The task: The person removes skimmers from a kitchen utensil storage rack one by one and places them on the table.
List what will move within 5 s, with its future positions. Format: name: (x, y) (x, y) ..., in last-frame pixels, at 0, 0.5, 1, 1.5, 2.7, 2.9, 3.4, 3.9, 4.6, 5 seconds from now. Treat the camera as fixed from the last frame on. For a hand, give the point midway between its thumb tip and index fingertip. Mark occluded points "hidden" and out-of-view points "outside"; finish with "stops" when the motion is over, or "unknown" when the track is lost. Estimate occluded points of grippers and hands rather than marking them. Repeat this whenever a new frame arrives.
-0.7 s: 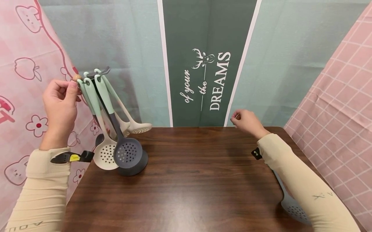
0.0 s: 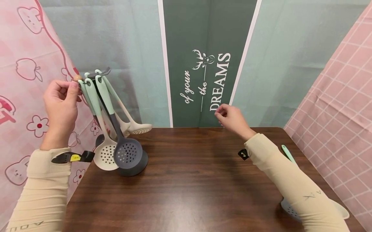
right hand: (220, 114) (207, 112) (197, 111) (187, 109) (169, 115) (163, 117) (144, 122) (128, 115) (116, 111) (116, 116)

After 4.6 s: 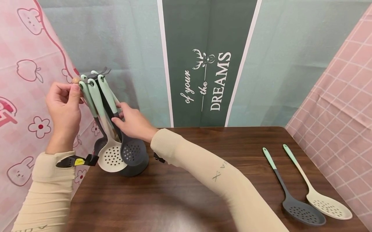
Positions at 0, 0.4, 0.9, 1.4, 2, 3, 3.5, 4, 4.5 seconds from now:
dark gray round skimmer with mint handle: (121, 127) (123, 127) (126, 125) (128, 124) (129, 122) (136, 118) (145, 120) (153, 122) (161, 123)
right hand: (116, 111) (116, 116) (120, 117) (122, 115) (123, 113) (133, 110) (141, 112) (149, 114) (158, 115)

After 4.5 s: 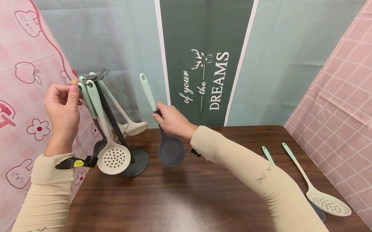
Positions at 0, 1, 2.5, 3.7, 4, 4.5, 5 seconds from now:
dark gray round skimmer with mint handle: (160, 123) (188, 124) (220, 128) (241, 146) (244, 153) (245, 161) (245, 168)
right hand: (157, 115) (187, 117) (223, 120) (243, 138) (245, 144) (246, 153) (246, 160)

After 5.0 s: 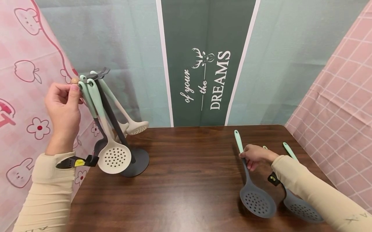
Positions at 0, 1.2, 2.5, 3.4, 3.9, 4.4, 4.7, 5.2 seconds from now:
dark gray round skimmer with mint handle: (246, 168) (251, 179) (255, 179) stops
left hand: (75, 84) (75, 84) (75, 84) (75, 85) (76, 85) (78, 86) (79, 87) (84, 86)
right hand: (247, 160) (252, 169) (256, 171) (257, 171) (253, 162) (243, 152) (233, 145) (197, 132)

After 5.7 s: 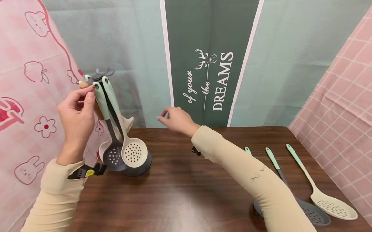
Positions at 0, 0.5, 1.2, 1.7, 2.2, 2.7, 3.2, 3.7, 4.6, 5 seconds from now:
white round skimmer with mint handle: (123, 126) (123, 126) (123, 125) (123, 125) (124, 126) (129, 125) (132, 125) (133, 123) (134, 121) (138, 119)
left hand: (92, 87) (93, 87) (72, 83) (77, 86) (79, 86) stops
right hand: (162, 119) (132, 118) (122, 128) (121, 130) (123, 129) (127, 130) (132, 128) (133, 126) (137, 123) (140, 123)

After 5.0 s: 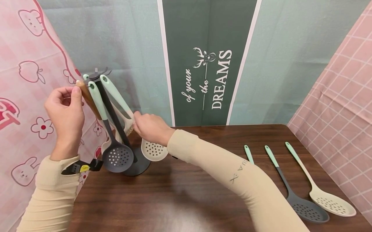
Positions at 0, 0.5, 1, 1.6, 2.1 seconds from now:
white round skimmer with mint handle: (135, 120) (140, 116) (154, 117) (172, 121) (185, 128)
right hand: (138, 123) (143, 120) (156, 120) (174, 123) (188, 130)

